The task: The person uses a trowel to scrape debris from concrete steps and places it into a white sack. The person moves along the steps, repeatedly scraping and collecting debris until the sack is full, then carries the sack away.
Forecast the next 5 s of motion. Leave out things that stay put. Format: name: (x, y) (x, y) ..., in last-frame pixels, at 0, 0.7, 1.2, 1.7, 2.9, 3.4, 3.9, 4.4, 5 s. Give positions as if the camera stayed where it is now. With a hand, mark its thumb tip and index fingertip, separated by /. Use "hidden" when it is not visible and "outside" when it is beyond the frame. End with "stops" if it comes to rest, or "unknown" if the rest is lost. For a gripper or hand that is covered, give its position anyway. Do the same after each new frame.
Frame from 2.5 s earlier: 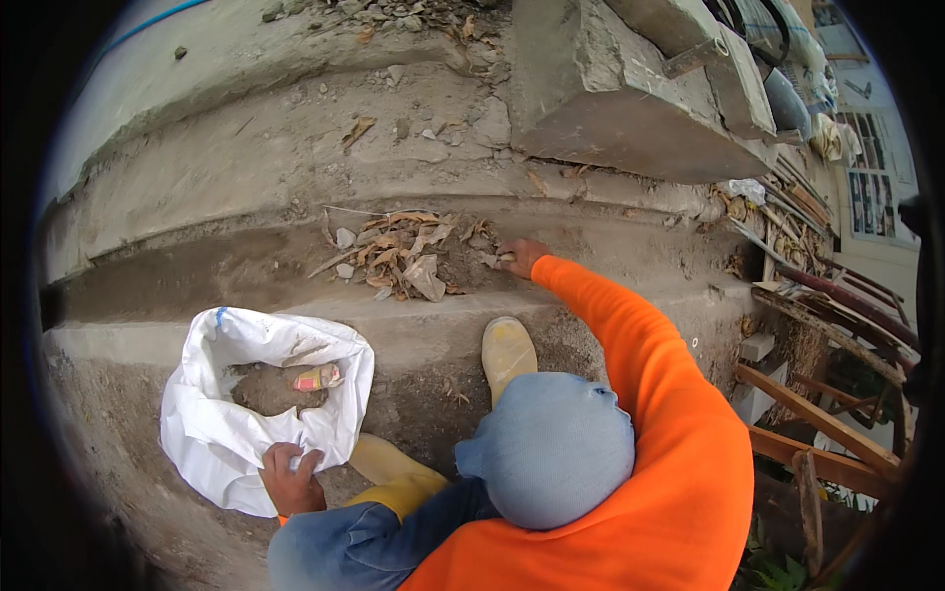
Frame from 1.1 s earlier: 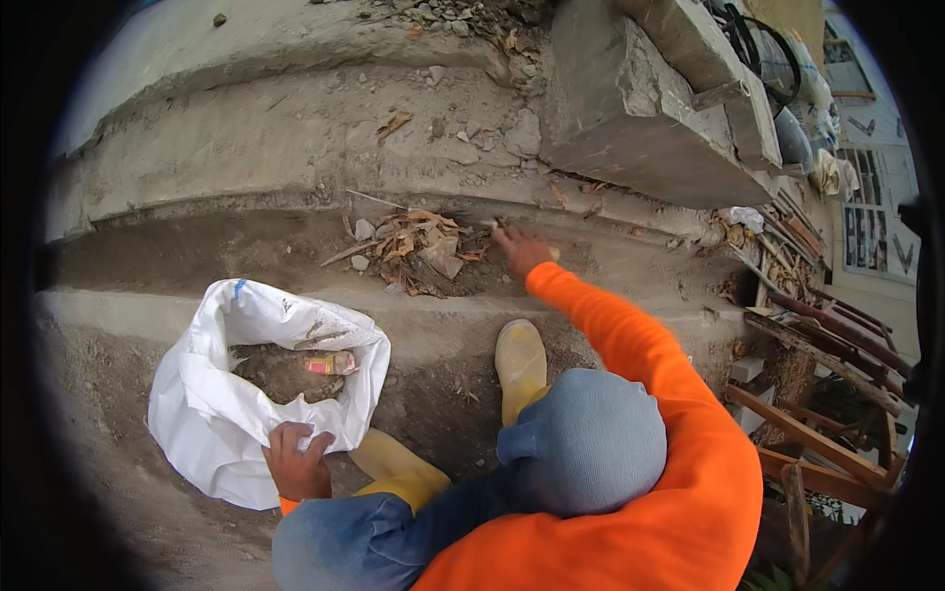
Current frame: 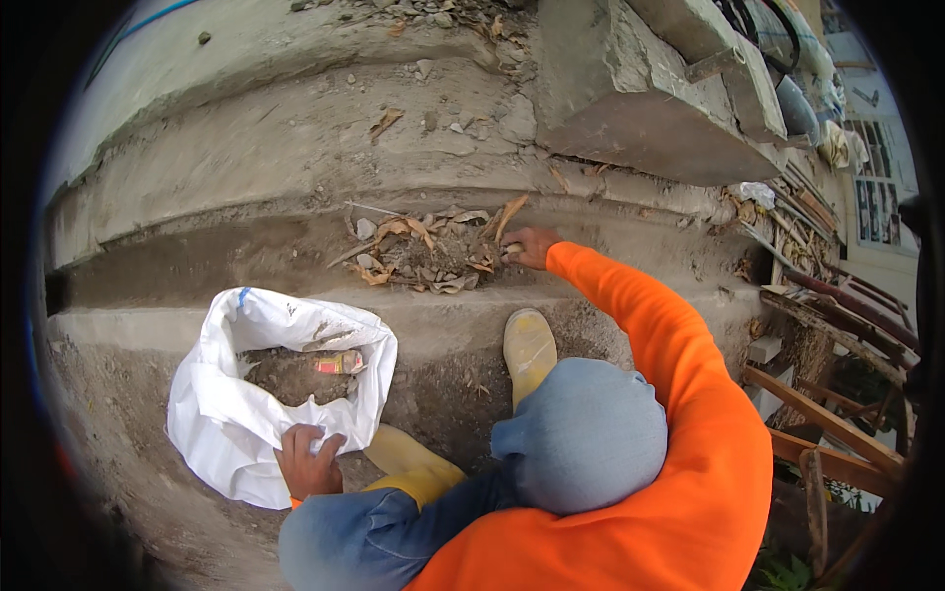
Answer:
white woven sack: (278, 396) (257, 408) (276, 395) (273, 397) (271, 393) (275, 392) (280, 391) (274, 396) (259, 404)
metal trowel with wooden handle: (484, 253) (346, 332) (456, 238) (460, 250) (431, 240) (391, 238) (523, 245) (465, 252) (356, 314)
pile of dry leaves and rubble: (428, 251) (367, 281) (403, 252) (409, 250) (373, 258) (361, 259) (388, 255) (385, 257) (372, 252)
white plastic straw: (375, 208) (375, 208) (375, 208) (376, 202) (282, 287) stops
right hand: (507, 260)/(505, 246) (406, 347)/(388, 326) (481, 252)/(471, 236) (489, 256)/(481, 236) (477, 253)/(461, 243) (434, 245)/(416, 233) (545, 263)/(544, 247) (481, 260)/(480, 244) (443, 322)/(431, 299)

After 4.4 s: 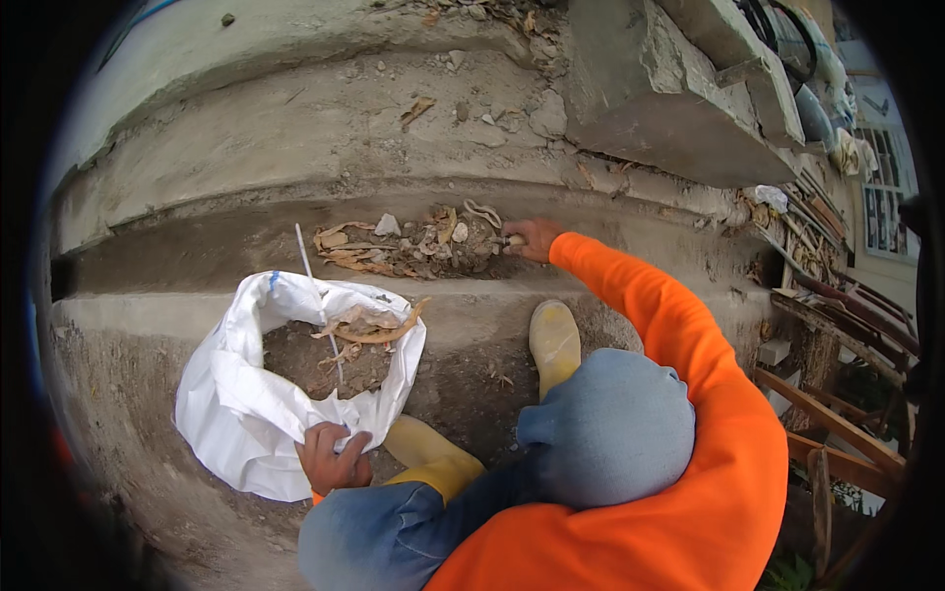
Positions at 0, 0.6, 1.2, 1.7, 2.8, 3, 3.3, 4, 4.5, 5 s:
white woven sack: (295, 384) (279, 392) (301, 381) (291, 388) (289, 381) (283, 383) (277, 391) (274, 399) (288, 388) (282, 390)
metal trowel with wooden handle: (490, 244) (385, 301) (500, 249) (466, 246) (491, 243) (475, 245) (490, 240) (457, 224) (391, 224) (417, 254)
pile of dry leaves and rubble: (411, 245) (396, 241) (396, 241) (406, 244) (383, 243) (383, 243) (383, 243) (383, 243) (363, 253) (372, 252)
crushed clear plastic cup: (491, 251) (491, 251) (489, 232) (466, 240) (472, 231) (461, 226) (480, 214) (486, 255) stops
left hand: (355, 456)/(365, 440) (355, 446)/(364, 432) (350, 456)/(359, 441) (354, 444)/(364, 434) (348, 452)/(356, 442) (351, 452)/(359, 442) (355, 446)/(362, 438) (358, 458)/(361, 449) stops
right hand: (506, 252)/(505, 237) (474, 310)/(463, 287) (512, 260)/(516, 248) (490, 257)/(498, 241) (504, 249)/(510, 238) (483, 246)/(491, 237) (500, 247)/(508, 233) (507, 249)/(502, 223) (430, 238)/(415, 226) (439, 258)/(430, 241)

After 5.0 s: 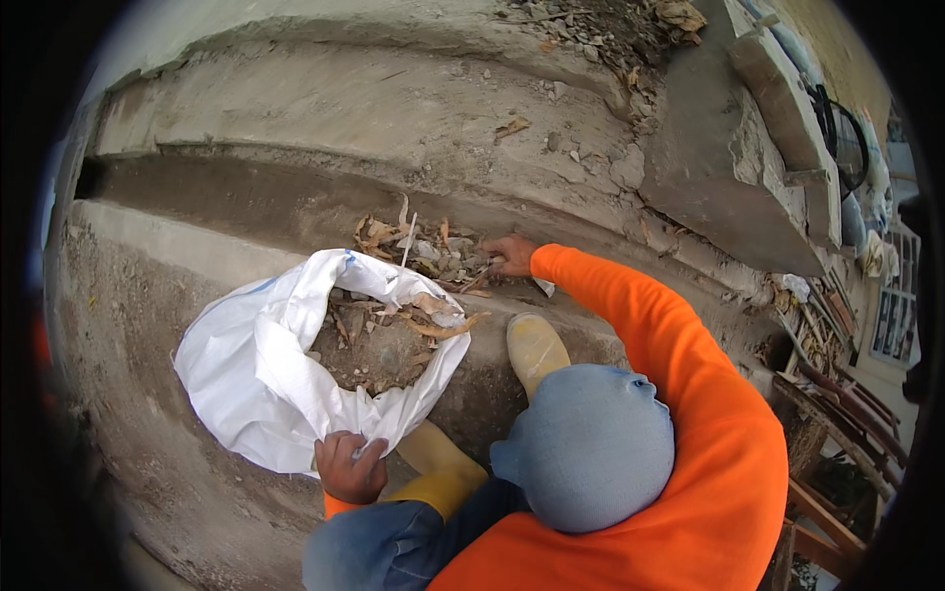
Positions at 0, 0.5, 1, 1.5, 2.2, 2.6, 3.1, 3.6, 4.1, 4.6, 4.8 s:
white woven sack: (314, 362) (294, 377) (292, 379) (315, 366) (318, 360) (318, 360) (302, 369) (292, 377) (300, 373) (236, 441) (191, 505)
metal trowel with wooden handle: (470, 263) (502, 249) (449, 231) (387, 220) (511, 256) (509, 258) (522, 254) (418, 300) (415, 222) (142, 320) (55, 405)
pile of dry leaves and rubble: (425, 248) (463, 241) (455, 272) (383, 240) (475, 263) (471, 262) (475, 245) (391, 298) (428, 281) (457, 269) (457, 269)
left hand: (373, 453)/(383, 444) (383, 437)/(389, 431) (362, 438)/(367, 434) (344, 462)/(345, 457) (345, 458)/(351, 450) (355, 454)/(359, 447) (378, 439)/(384, 432) (378, 431)/(381, 424) (365, 436)/(371, 432) (229, 521)/(228, 518) (216, 585)/(214, 586)
right hand: (490, 271)/(485, 253) (538, 275)/(540, 250) (520, 263)/(515, 241) (424, 234)/(409, 219) (535, 273)/(531, 255) (525, 271)/(521, 255) (542, 267)/(546, 249) (477, 317)/(459, 304) (448, 282)/(449, 246) (230, 395)/(206, 344) (144, 468)/(117, 401)

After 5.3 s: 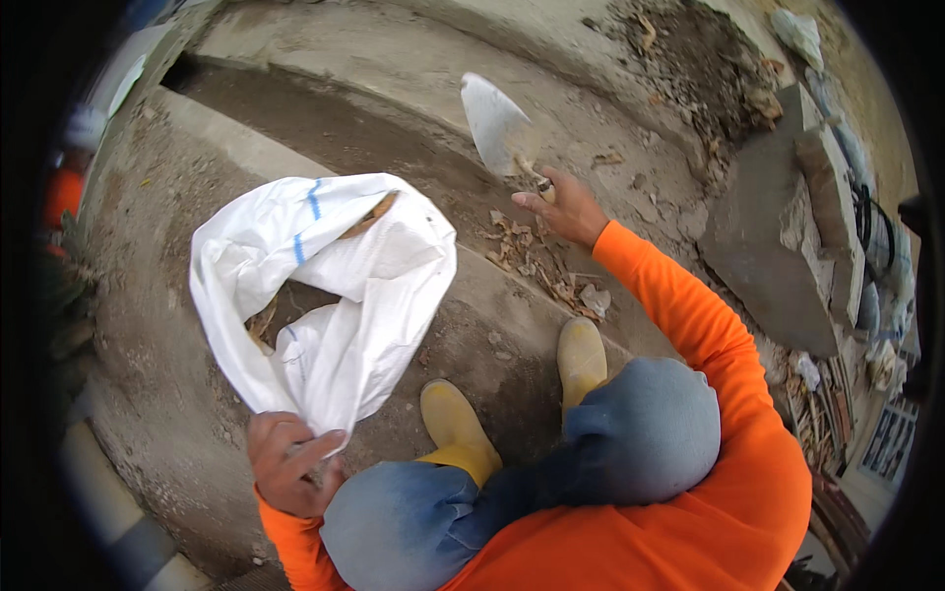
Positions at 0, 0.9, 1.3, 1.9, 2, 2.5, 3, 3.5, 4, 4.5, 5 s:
white woven sack: (320, 295) (291, 301) (293, 297) (285, 301) (284, 302) (311, 293) (312, 305) (306, 320) (319, 298) stops
metal trowel with wooden handle: (505, 136) (478, 221) (562, 261) (589, 286) (580, 279) (552, 269) (534, 193) (454, 159) (521, 254) (570, 261) (547, 256)
pile of dry leaves and rubble: (534, 259) (511, 269) (552, 285) (550, 289) (546, 280) (537, 265) (501, 162) (527, 267) (525, 275) (554, 286) (549, 281)
crushed clear plastic cup: (595, 300) hidden hidden (575, 303) (577, 297) (566, 268) (531, 173) hidden hidden hidden hidden
left hand: (333, 462)/(328, 446) (207, 295)/(187, 261) (210, 289)/(195, 263) (200, 318)/(186, 290) (204, 325)/(187, 295) (242, 375)/(204, 306) (239, 370)/(203, 299) (222, 361)/(187, 311) (220, 343)/(189, 288) (212, 351)/(183, 299) (214, 355)/(190, 301)
right hand: (519, 203)/(535, 190) (513, 243)/(503, 224) (591, 292)/(584, 272) (604, 317)/(605, 303) (593, 304)/(590, 288) (585, 295)/(580, 280) (597, 227)/(588, 195) (550, 204)/(541, 175) (557, 281)/(548, 262) (590, 296)/(592, 279) (571, 287)/(567, 273)

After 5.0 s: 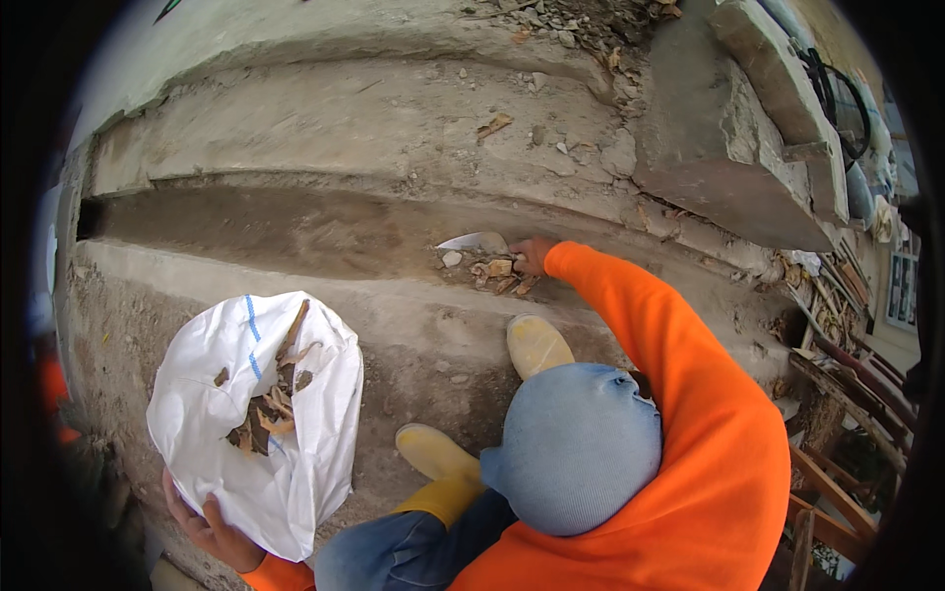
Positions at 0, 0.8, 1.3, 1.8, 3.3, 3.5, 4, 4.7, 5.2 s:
white woven sack: (258, 417) (261, 426) (252, 439) (258, 423) (265, 420) (262, 425) (258, 431) (264, 409) (268, 406)
metal trowel with wooden handle: (480, 244) (453, 250) (279, 335) (421, 244) (473, 257) (403, 259) (357, 253) (596, 263) (555, 265)
pile of dry leaves and rubble: (490, 270) (463, 265) (262, 414) (445, 259) (462, 258) (376, 264) (274, 414) (274, 414) (556, 281)
left hand: (207, 503)/(171, 467) (221, 496)/(181, 461) (221, 493)/(184, 464) (207, 507)/(173, 476) (217, 490)/(185, 461) (224, 481)/(189, 455) (217, 497)/(182, 473) (207, 496)/(177, 472) (209, 487)/(180, 469)
right hand: (516, 267)/(508, 252) (500, 261)/(491, 240) (375, 339)/(345, 317) (471, 252)/(455, 240) (519, 270)/(511, 251) (475, 279)/(471, 253) (429, 267)/(413, 251) (625, 290)/(622, 271) (589, 288)/(590, 271)

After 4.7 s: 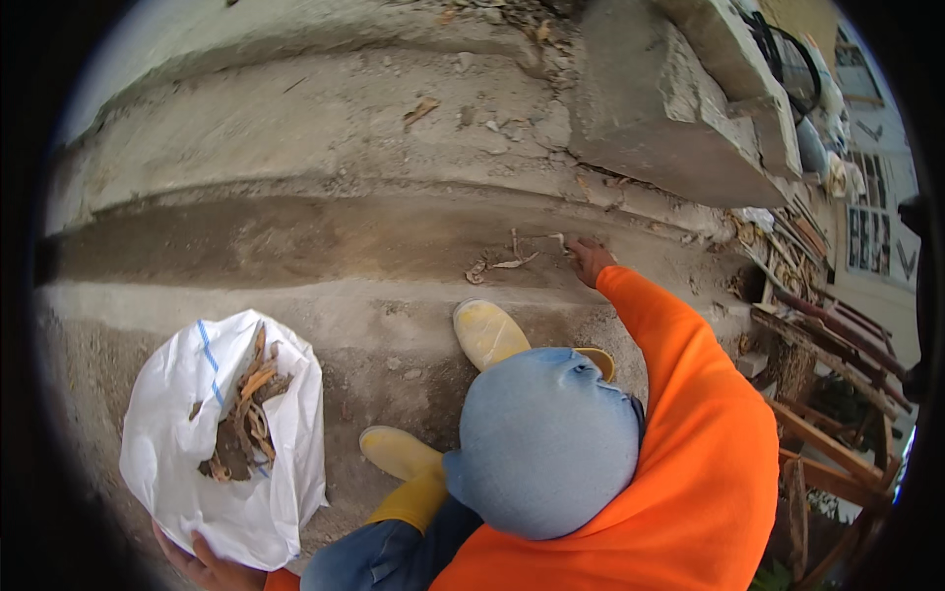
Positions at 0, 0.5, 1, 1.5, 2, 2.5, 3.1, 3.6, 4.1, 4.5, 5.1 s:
white woven sack: (224, 434) (227, 431) (224, 433) (226, 441) (214, 473) (227, 422) (233, 478) outside hidden hidden hidden
metal trowel with wooden handle: (540, 239) (499, 246) (464, 249) (419, 264) (233, 386) (233, 268) (134, 364) hidden hidden hidden hidden
pile of dry leaves and rubble: (499, 262) (486, 267) (454, 262) (412, 268) (235, 395) hidden hidden hidden hidden hidden hidden
left hand: (188, 533)/(156, 514) (186, 524)/(158, 510) (188, 535)/(155, 518) (192, 530)/(160, 507) (204, 522)/(169, 503) (268, 507)/(223, 512) (293, 537)/(309, 514) outside unknown
right hand: (574, 264)/(568, 245) (536, 265)/(535, 248) (502, 253)/(497, 240) (468, 258)/(461, 255) (322, 373)/(293, 353) (271, 329)/(265, 289) (190, 459)/(186, 395) unknown

